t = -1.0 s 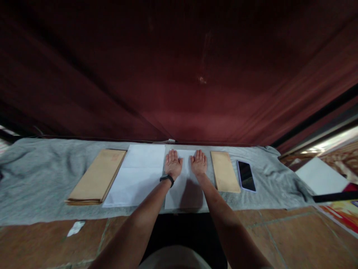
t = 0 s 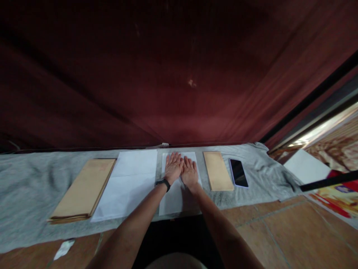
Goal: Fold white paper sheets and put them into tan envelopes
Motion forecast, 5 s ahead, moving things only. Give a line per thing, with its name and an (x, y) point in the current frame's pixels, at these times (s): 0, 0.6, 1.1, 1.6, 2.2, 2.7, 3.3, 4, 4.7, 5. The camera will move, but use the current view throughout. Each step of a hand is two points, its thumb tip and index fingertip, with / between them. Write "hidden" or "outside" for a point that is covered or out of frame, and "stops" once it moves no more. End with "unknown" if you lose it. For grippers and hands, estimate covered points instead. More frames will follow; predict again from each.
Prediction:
white paper sheet: (180, 180) (180, 180) (180, 180) (180, 180) (180, 180) (180, 180) (180, 180) (180, 181) (183, 187) (183, 186)
left hand: (181, 163)/(179, 156) (172, 164)/(167, 157) (177, 190)/(175, 178) (176, 197)/(179, 183) (174, 196)/(171, 184) (182, 204)/(186, 190) (178, 213)/(179, 197) (167, 213)/(177, 207) (165, 203)/(166, 206) (165, 196)/(163, 203)
right hand: (182, 168)/(182, 160) (187, 162)/(191, 156) (188, 164)/(190, 156) (179, 195)/(179, 183) (197, 200)/(199, 186) (182, 201)/(182, 188) (196, 203)/(196, 190) (203, 207)/(195, 198) (206, 201)/(203, 205) (204, 192)/(203, 197)

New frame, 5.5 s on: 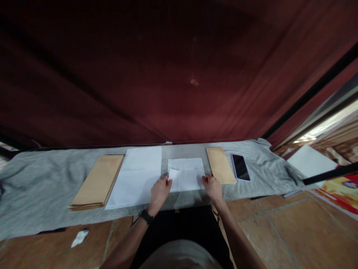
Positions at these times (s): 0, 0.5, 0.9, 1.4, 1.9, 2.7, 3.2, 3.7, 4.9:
left hand: (170, 181)/(168, 184) (170, 174)/(168, 176) (170, 170)/(168, 172) (171, 168)/(167, 169) (171, 168)/(167, 168) (191, 172)/(189, 163) (183, 171)/(178, 162) (181, 173)/(178, 163) (181, 169)/(177, 161)
right hand: (204, 178)/(204, 180) (203, 171)/(204, 171) (201, 167)/(203, 167) (202, 165)/(203, 164) (187, 172)/(187, 164) (189, 176)/(187, 164) (194, 166)/(196, 158) (184, 174)/(184, 166) (194, 171)/(196, 162)

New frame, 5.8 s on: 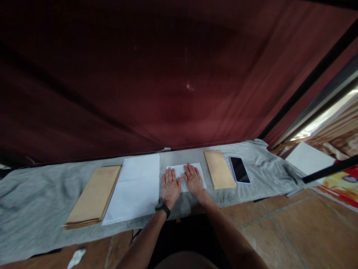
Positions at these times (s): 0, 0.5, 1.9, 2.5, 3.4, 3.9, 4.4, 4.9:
right hand: (184, 175)/(185, 167) (193, 171)/(196, 163) (194, 181)/(197, 170) (194, 180)/(198, 170) (185, 189)/(182, 176) (197, 177)/(192, 174) (187, 193)/(183, 197) (187, 185)/(185, 176)

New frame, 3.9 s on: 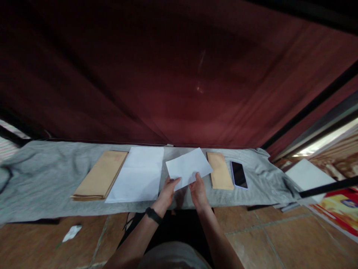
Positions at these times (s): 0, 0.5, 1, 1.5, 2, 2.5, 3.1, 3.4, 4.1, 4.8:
white paper sheet: (189, 167) (186, 174) stops
left hand: (182, 178)/(180, 174) (174, 177)/(172, 168) (170, 178)/(167, 167) (191, 178)/(190, 169) (181, 177)/(177, 167) (179, 177)/(177, 167) (183, 177)/(181, 167) (190, 179)/(188, 169) (178, 179)/(174, 169) (178, 179)/(174, 169)
right hand: (198, 173)/(194, 170) (187, 187)/(182, 190) (186, 181)/(186, 171) (188, 183)/(186, 171) (188, 179)/(187, 170) (184, 174)/(184, 166) (194, 175)/(197, 167) (194, 176)/(197, 167) (194, 175)/(198, 167) (190, 181)/(194, 171)

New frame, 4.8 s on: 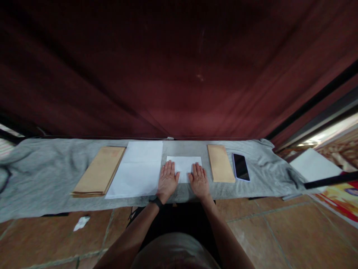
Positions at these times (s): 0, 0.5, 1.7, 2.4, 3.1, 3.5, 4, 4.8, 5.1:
left hand: (178, 173)/(173, 163) (176, 183)/(173, 172) (183, 192)/(176, 178) (183, 175)/(186, 164) (179, 165)/(176, 157) (181, 167)/(179, 158) (184, 169)/(184, 161) (180, 173)/(178, 163) (181, 180)/(181, 170)
right hand: (190, 175)/(194, 165) (197, 178)/(201, 168) (191, 187)/(197, 174) (185, 170)/(185, 163) (190, 164)/(194, 157) (192, 165)/(194, 157) (187, 167)/(187, 160) (195, 171)/(199, 162) (197, 174)/(201, 165)

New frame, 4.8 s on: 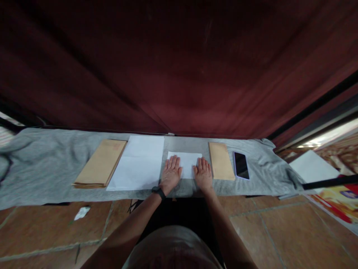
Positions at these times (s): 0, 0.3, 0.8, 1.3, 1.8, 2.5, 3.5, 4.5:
white paper sheet: (185, 165) (185, 165) (185, 166) (186, 163) (185, 153) (187, 170) stops
left hand: (180, 169)/(179, 159) (181, 176)/(182, 166) (182, 176)/(182, 166) (181, 178)/(182, 167) (176, 175)/(177, 164) (196, 179)/(198, 171) (174, 187)/(180, 186) (176, 172)/(174, 175)
right hand: (196, 168)/(200, 159) (198, 170)/(202, 162) (201, 166)/(202, 165) (200, 161)/(200, 165) (197, 170)/(191, 165) (192, 192)/(185, 185) (192, 192)/(184, 187) (196, 174)/(198, 176)

